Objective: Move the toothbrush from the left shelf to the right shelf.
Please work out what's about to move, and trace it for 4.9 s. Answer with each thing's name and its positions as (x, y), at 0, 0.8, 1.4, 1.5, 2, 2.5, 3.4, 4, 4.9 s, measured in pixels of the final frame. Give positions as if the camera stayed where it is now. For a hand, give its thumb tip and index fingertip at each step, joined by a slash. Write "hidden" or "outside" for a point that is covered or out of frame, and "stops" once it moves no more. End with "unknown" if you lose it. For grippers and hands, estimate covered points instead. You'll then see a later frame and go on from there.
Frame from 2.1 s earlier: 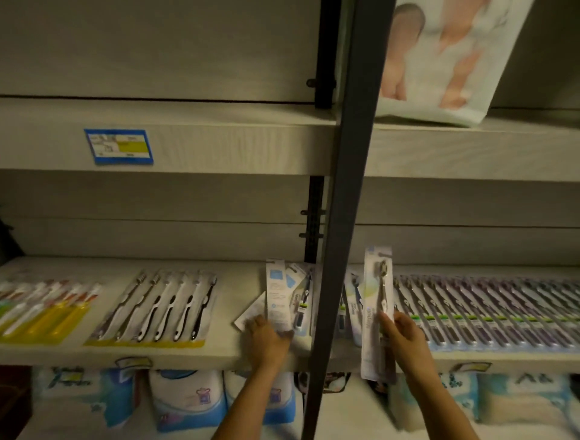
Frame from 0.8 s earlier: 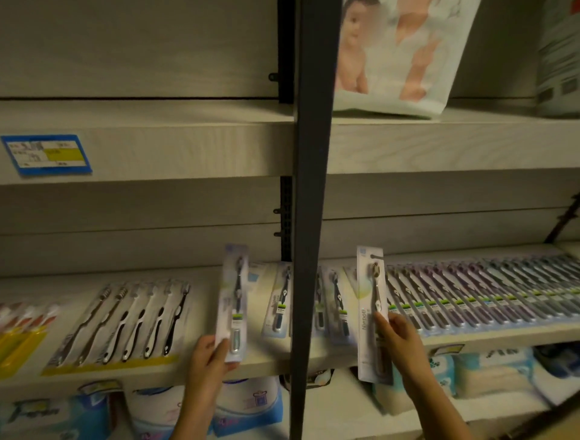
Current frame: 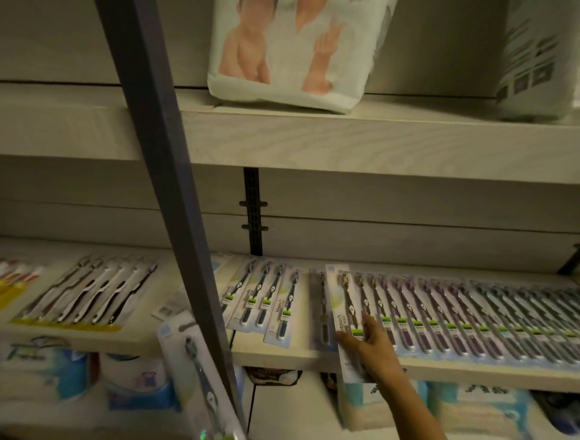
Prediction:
blue toothbrush pack: hidden (265, 278) (259, 273) (260, 274) (300, 295) (303, 296) (284, 301) (278, 291) (278, 291)
blue toothbrush pack: (285, 308) (285, 308) (285, 308) (285, 308) (285, 308) (285, 308) (285, 308) (285, 308) (310, 294)

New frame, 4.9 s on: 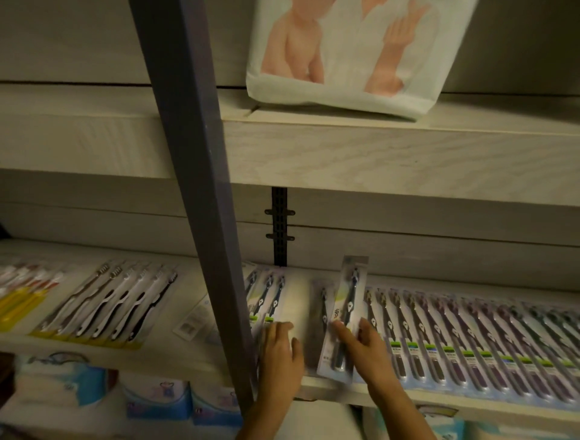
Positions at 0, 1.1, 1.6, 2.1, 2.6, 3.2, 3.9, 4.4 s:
blue toothbrush pack: (345, 318) (360, 324) (319, 315) (322, 313) (319, 313) (314, 314) hidden hidden
blue toothbrush pack: (273, 308) (286, 284) (273, 280) (270, 282) (308, 286) (288, 324) (274, 318) (245, 311)
blue toothbrush pack: (199, 317) (199, 317) (199, 317) (199, 317) (199, 317) (199, 317) (199, 317) (207, 293)
left hand: (298, 335)/(300, 321) (297, 314)/(275, 296) (286, 310)/(258, 291) (285, 308)/(255, 293) (309, 329)/(292, 294) (190, 358)/(186, 355) (186, 334)/(183, 335) (190, 315)/(196, 306)
right hand: (333, 324)/(336, 327) (350, 327)/(362, 311) (300, 318)/(310, 306) (302, 325)/(317, 315) (301, 320)/(302, 315) (280, 322)/(286, 330) (284, 337)/(293, 332) (262, 365)/(261, 366)

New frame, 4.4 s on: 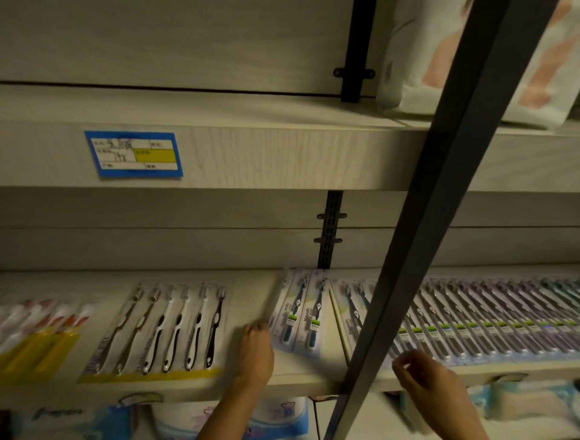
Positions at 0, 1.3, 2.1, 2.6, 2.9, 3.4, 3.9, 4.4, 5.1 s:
blue toothbrush pack: (316, 314) (333, 331) (343, 317) (349, 316) (348, 316) hidden hidden hidden hidden
blue toothbrush pack: (295, 311) (295, 311) (295, 311) (295, 311) (295, 311) (301, 306) (307, 301) (252, 299) (244, 298)
blue toothbrush pack: (279, 304) (293, 303) (254, 293) (253, 301) (257, 300) (312, 291) (336, 303) (301, 294) (307, 305)
left hand: (269, 330)/(270, 319) (288, 325)/(274, 306) (261, 332)/(255, 315) (259, 340)/(252, 323) (263, 339)/(257, 322) (301, 340)/(304, 324) (296, 323)/(288, 309) (254, 325)/(245, 314) (249, 342)/(238, 319)
right hand: (388, 364)/(388, 366) (297, 334)/(337, 307) (308, 344)/(325, 333) (327, 320)/(345, 308) (327, 321)/(347, 306) (305, 307)/(310, 300) (331, 312)/(344, 301) (297, 310)/(306, 290) (286, 305)/(305, 289)

